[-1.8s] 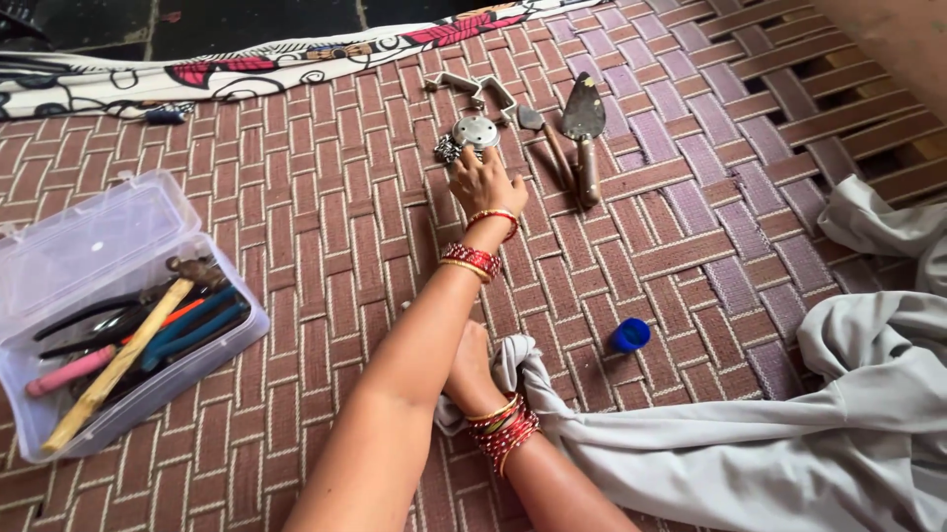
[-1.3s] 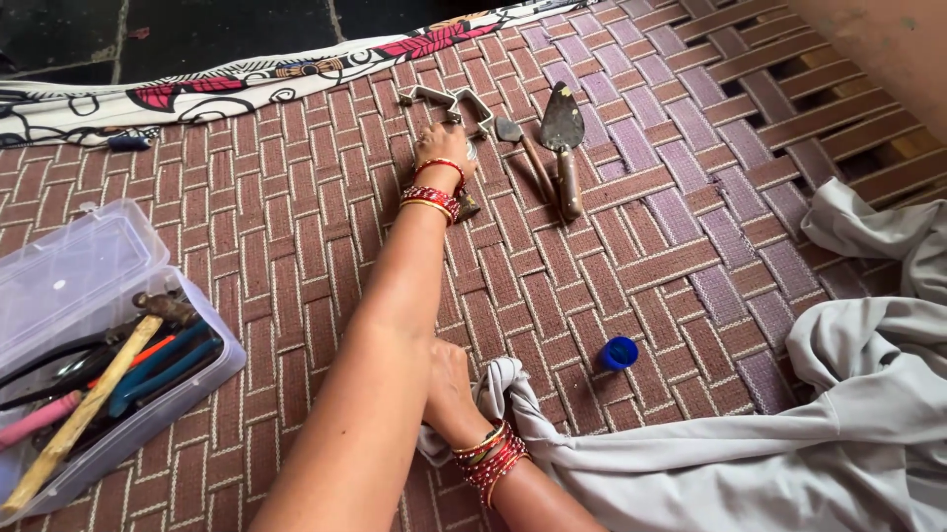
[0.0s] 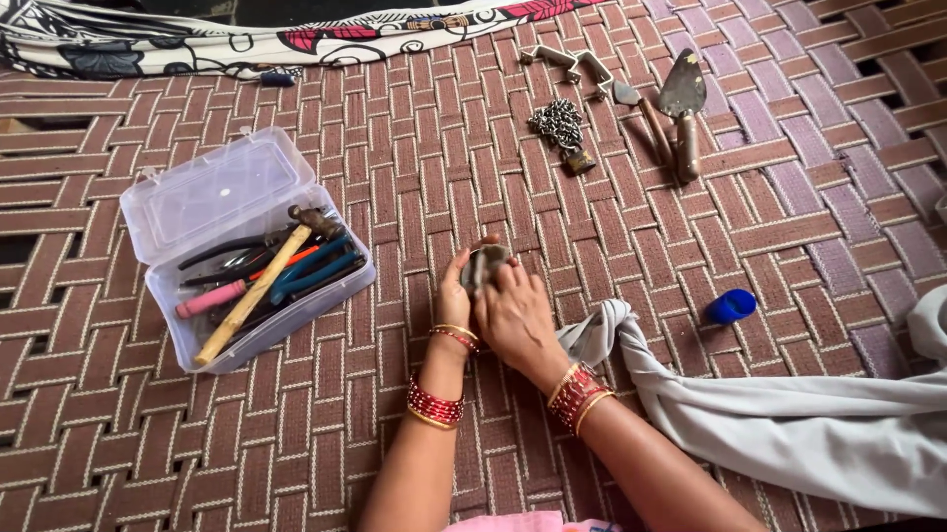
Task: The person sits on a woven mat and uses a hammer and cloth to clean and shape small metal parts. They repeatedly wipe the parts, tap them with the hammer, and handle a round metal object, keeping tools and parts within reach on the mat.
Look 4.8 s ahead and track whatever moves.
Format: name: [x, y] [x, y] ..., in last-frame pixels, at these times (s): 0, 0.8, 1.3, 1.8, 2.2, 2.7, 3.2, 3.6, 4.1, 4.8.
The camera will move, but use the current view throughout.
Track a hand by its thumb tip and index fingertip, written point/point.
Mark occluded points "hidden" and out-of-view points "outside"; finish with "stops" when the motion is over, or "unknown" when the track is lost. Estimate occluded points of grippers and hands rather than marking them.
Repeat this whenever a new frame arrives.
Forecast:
light grey knotted cloth: [755, 421] [741, 429] [737, 423] [736, 426] [736, 427] stops
left hand: [467, 250]/[497, 243] [472, 251]/[504, 243] [464, 254]/[493, 240] [476, 256]/[508, 248] [472, 257]/[507, 245] [472, 254]/[514, 247] [474, 258]/[514, 250] [476, 258]/[516, 254] [471, 256]/[506, 251] [469, 258]/[508, 252]
right hand: [479, 294]/[489, 299] [474, 311]/[478, 303] [498, 283]/[501, 275] [475, 296]/[483, 288] [490, 291]/[488, 272] [484, 299]/[478, 280] [506, 289]/[510, 281] [492, 285]/[490, 272] [493, 287]/[493, 277] [477, 308]/[474, 295]

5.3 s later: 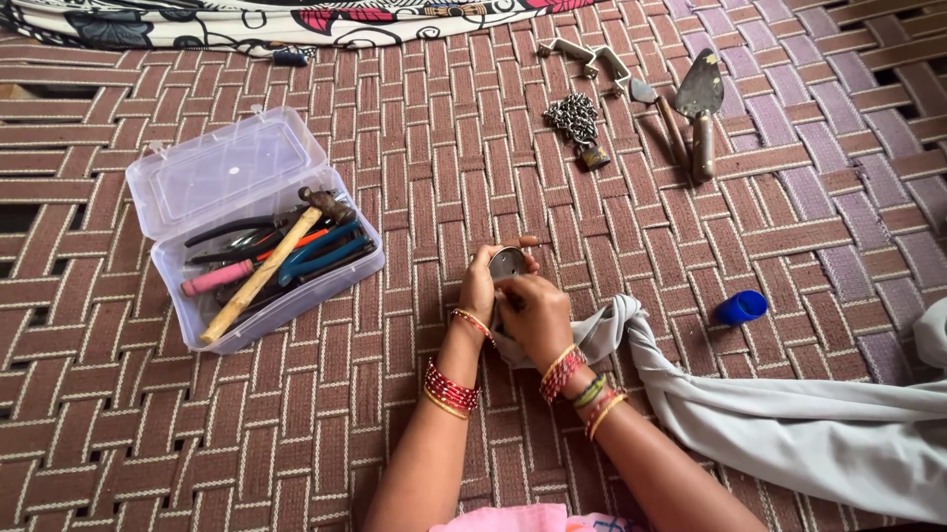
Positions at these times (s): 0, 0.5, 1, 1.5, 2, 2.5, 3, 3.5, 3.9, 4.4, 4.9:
light grey knotted cloth: [755, 423] [755, 422] [755, 421] [757, 420] [769, 422] [779, 424] [764, 426] stops
left hand: [494, 245]/[529, 241] [490, 242]/[527, 237] [483, 243]/[521, 233] [483, 239]/[518, 232] [489, 231]/[513, 239] [480, 258]/[492, 253] [481, 264]/[492, 261] [486, 256]/[503, 263] [490, 258]/[504, 251] stops
right hand: [502, 295]/[502, 282] [509, 288]/[517, 277] [514, 297]/[512, 271] [509, 290]/[516, 246] [515, 279]/[516, 262] [523, 280]/[527, 263] [514, 293]/[506, 276] [524, 263]/[528, 257] [518, 263]/[520, 253] [514, 279]/[515, 265] [514, 289]/[513, 278]

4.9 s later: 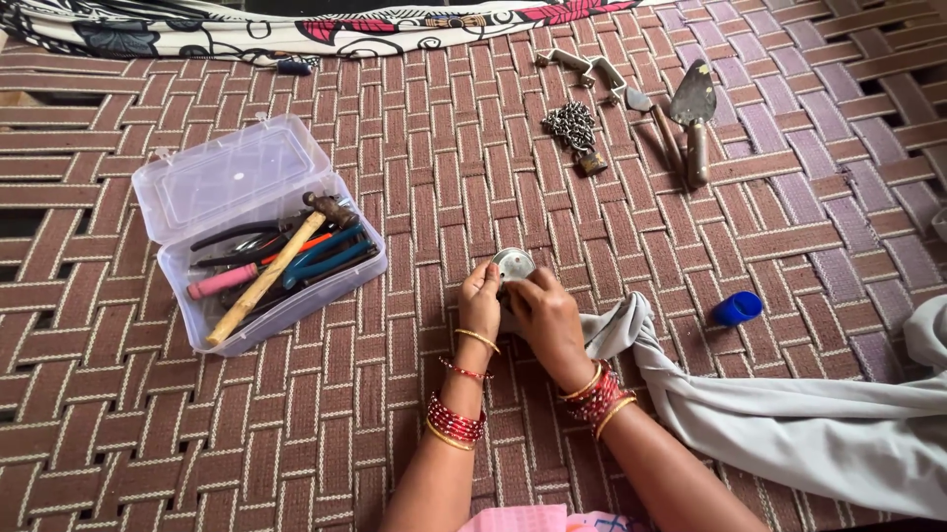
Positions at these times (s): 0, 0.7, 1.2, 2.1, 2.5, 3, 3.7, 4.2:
right hand: [514, 293]/[513, 282] [508, 309]/[504, 292] [511, 288]/[508, 275] [526, 268]/[520, 255] [537, 268]/[533, 253] [535, 274]/[530, 255] [532, 286]/[534, 266] [538, 257]/[547, 250]

